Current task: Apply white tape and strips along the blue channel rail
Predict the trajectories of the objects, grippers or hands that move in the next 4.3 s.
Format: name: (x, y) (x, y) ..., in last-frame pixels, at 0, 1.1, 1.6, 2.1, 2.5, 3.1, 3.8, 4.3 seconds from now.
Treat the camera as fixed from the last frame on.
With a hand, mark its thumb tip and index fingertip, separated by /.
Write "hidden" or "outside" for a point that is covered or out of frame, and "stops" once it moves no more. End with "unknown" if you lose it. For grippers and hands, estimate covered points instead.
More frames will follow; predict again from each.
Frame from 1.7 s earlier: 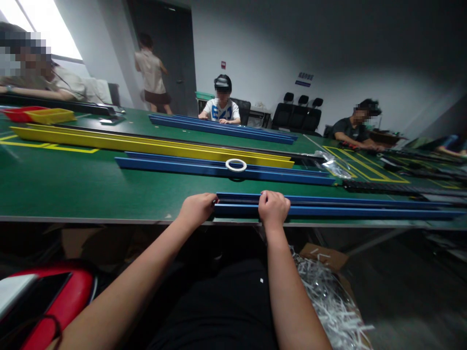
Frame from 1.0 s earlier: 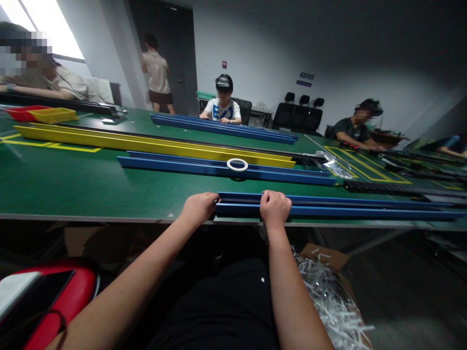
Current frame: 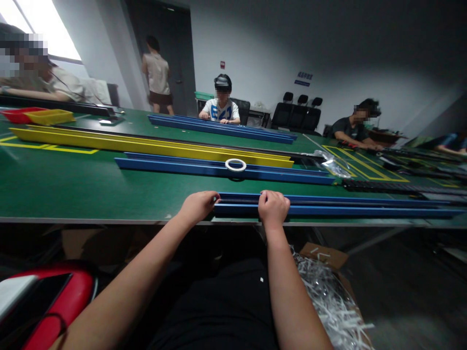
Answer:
long blue channel rail: (334, 207) (355, 206) (338, 207) (309, 207) (307, 207) (283, 206) (281, 206) (248, 207)
white tape backing strip: hidden hidden (253, 199) (254, 202) (255, 201) (253, 201) (263, 205) (256, 198)
left hand: (218, 201)/(219, 201) (246, 196)/(245, 197) (236, 213)/(230, 195) (245, 212)/(239, 191) (246, 211)/(236, 196) (220, 207)/(213, 188) (245, 213)/(237, 195) (206, 213)/(203, 193)
right hand: (266, 194)/(263, 196) (246, 198)/(245, 195) (267, 184)/(263, 187) (264, 192)/(262, 197) (261, 201)/(258, 203) (261, 193)/(263, 198) (260, 203)/(258, 204) (265, 188)/(267, 195)

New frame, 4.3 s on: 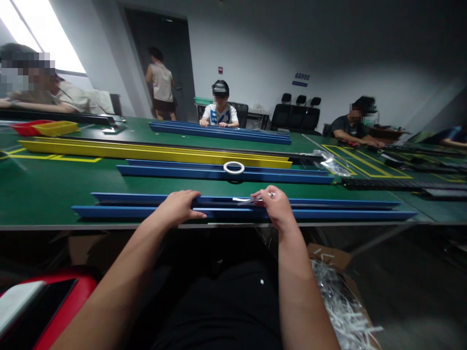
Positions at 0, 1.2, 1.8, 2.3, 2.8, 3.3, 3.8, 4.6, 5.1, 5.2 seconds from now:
long blue channel rail: (245, 209) (219, 209) (214, 208) (182, 208) (178, 208) (177, 209) (150, 208) (154, 207) (141, 207) (140, 207)
white tape backing strip: (252, 199) (250, 200) (262, 197) (255, 206) (256, 202) (258, 204) (252, 204) (260, 203) (256, 205) (254, 209)
left hand: (204, 216)/(201, 197) (207, 218)/(205, 197) (245, 218)/(235, 201) (200, 215)/(196, 196) (234, 218)/(231, 197) (239, 217)/(232, 199) (203, 215)/(201, 197) (247, 218)/(239, 201) (208, 217)/(206, 197) (205, 216)/(204, 196)
right hand: (260, 189)/(262, 197) (254, 200)/(250, 200) (261, 200)/(258, 196) (253, 206)/(254, 208) (257, 200)/(251, 201) (257, 206)/(258, 205) (248, 204)/(254, 207) (256, 205)/(259, 205) (251, 206)/(252, 206) (248, 215)/(250, 212)

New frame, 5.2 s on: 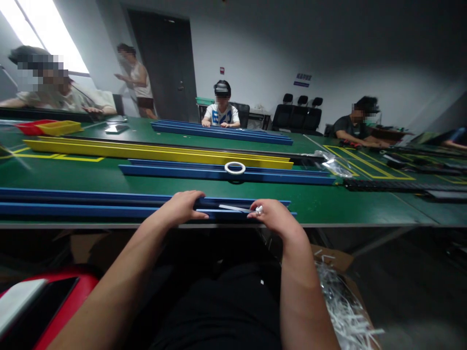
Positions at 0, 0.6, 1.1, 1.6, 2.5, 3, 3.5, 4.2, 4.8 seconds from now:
long blue channel rail: (142, 206) (139, 206) (136, 209) (125, 211) (127, 209) (112, 209) (109, 210) (114, 209) (131, 207)
white tape backing strip: (255, 210) (265, 200) (258, 210) (260, 200) (260, 204) (258, 202) (261, 205) (299, 198) (307, 211)
left hand: (206, 216)/(205, 196) (240, 219)/(236, 198) (239, 221)/(232, 203) (211, 219)/(207, 199) (243, 218)/(234, 202) (218, 218)/(213, 200) (218, 219)/(213, 200) (224, 219)/(218, 203) (243, 214)/(238, 199)
right hand: (249, 216)/(251, 213) (257, 197)/(260, 202) (253, 218)/(251, 203) (260, 200)/(263, 206) (266, 211)/(256, 208) (260, 205)/(254, 207) (250, 203)/(254, 200) (313, 182)/(299, 192) (385, 197)/(349, 203)

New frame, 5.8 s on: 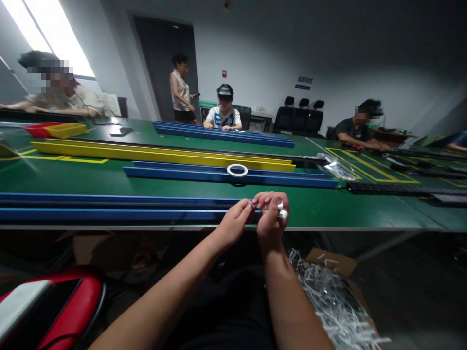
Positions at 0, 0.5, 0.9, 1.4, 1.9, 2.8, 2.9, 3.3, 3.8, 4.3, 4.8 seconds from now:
long blue channel rail: (131, 209) (131, 209) (131, 209) (131, 209) (131, 209) (132, 209) (131, 210) (131, 209) (127, 210) (121, 209) (149, 210)
white tape backing strip: (276, 207) (230, 213) (216, 205) (234, 199) (251, 197) (357, 253) (337, 283) hidden hidden hidden hidden
left hand: (254, 205)/(257, 212) (232, 194)/(234, 196) (215, 186)/(216, 186) (226, 190)/(230, 186) (226, 196)/(230, 187) (220, 194)/(216, 198) (220, 194)/(215, 198) (223, 199)/(218, 199) (220, 214)/(209, 201) (223, 215)/(211, 203) (254, 215)/(244, 200)
right hand: (279, 198)/(268, 204) (231, 215)/(227, 191) (229, 215)/(227, 202) (232, 209)/(229, 205) (254, 199)/(249, 198) (318, 197)/(301, 196) (315, 197)/(300, 196) (276, 188)/(269, 194) (233, 205)/(234, 201) (239, 198)/(241, 204) (262, 201)/(266, 204)

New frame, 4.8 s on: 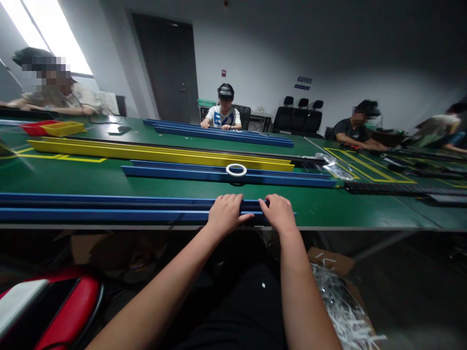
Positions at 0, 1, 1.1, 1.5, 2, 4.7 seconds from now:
long blue channel rail: (147, 209) (130, 211) (132, 211) (142, 211) (156, 221) (176, 102)
left hand: (252, 214)/(243, 199) (201, 212)/(204, 223) (195, 210)/(201, 224) (187, 213)/(199, 221) (187, 224)/(186, 220) (198, 172)/(203, 182)
right hand: (261, 200)/(264, 203) (202, 217)/(213, 204) (202, 217)/(214, 203) (215, 219)/(223, 200) (220, 228)/(225, 205) (224, 214)/(228, 187)

